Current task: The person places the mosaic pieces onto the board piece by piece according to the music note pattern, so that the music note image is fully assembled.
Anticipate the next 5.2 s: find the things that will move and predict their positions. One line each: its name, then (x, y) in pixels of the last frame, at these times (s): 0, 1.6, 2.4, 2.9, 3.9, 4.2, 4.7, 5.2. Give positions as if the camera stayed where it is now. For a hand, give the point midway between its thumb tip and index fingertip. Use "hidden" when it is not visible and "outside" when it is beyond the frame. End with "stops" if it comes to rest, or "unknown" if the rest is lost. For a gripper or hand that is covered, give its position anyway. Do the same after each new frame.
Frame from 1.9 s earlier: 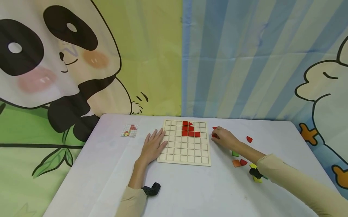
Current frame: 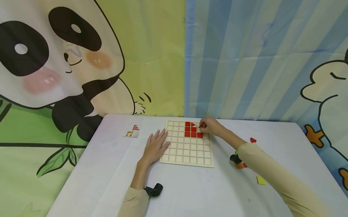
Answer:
red pointed mosaic piece: (218, 129) (218, 129) (219, 129) (218, 130) (211, 133) (208, 136) stops
right hand: (199, 129) (215, 123) (216, 132) (216, 133) (209, 134) (205, 139) stops

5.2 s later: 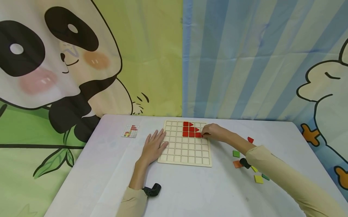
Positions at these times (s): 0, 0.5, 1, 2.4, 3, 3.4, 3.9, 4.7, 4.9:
orange square mosaic piece: (240, 149) (240, 149) (240, 149) (239, 147) (239, 146) (198, 143) (185, 141) stops
right hand: (201, 137) (202, 139) (212, 164) (240, 155) (238, 150) (199, 146) (187, 145) (185, 144) (189, 150)

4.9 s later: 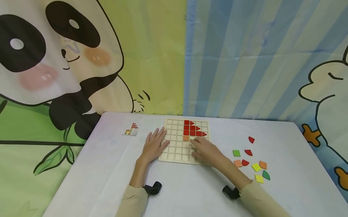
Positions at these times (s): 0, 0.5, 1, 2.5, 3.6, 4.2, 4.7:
green square mosaic piece: (237, 153) (237, 153) (235, 152) (198, 153) (185, 144) stops
right hand: (190, 149) (219, 167) (232, 162) (197, 155) (185, 148) (200, 161) (234, 173)

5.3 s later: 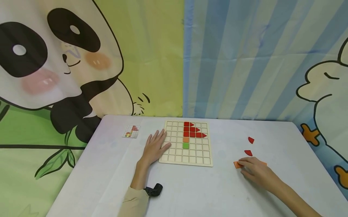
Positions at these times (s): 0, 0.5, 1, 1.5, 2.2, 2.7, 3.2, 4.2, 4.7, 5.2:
orange square mosaic piece: (238, 165) (237, 164) (230, 162) (198, 155) (185, 153) stops
right hand: (239, 169) (237, 168) (228, 165) (197, 159) (185, 156) (188, 158) (233, 168) (241, 169) (241, 168) (235, 166)

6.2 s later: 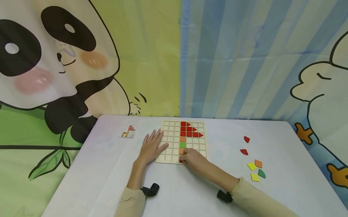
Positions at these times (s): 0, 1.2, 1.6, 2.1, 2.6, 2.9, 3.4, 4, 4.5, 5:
yellow square mosaic piece: (252, 166) (252, 166) (252, 166) (251, 166) (250, 164) (226, 161) (176, 158) stops
right hand: (182, 163) (241, 166) (252, 170) (251, 173) (249, 170) (226, 167) (176, 162) (174, 162) (188, 166) (247, 168)

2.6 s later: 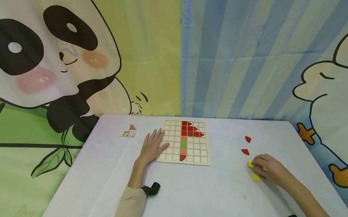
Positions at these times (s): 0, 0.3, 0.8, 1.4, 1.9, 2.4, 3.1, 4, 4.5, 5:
yellow square mosaic piece: (251, 164) (227, 160) (177, 157) stops
yellow square mosaic piece: (256, 177) (256, 177) (256, 177) (256, 177) (256, 177) (256, 177) (256, 177) (255, 176) (233, 173) (195, 158)
right hand: (250, 170) (227, 167) (177, 161) (175, 161) (188, 166) (248, 168) (260, 175) (253, 181) (230, 177) (192, 162)

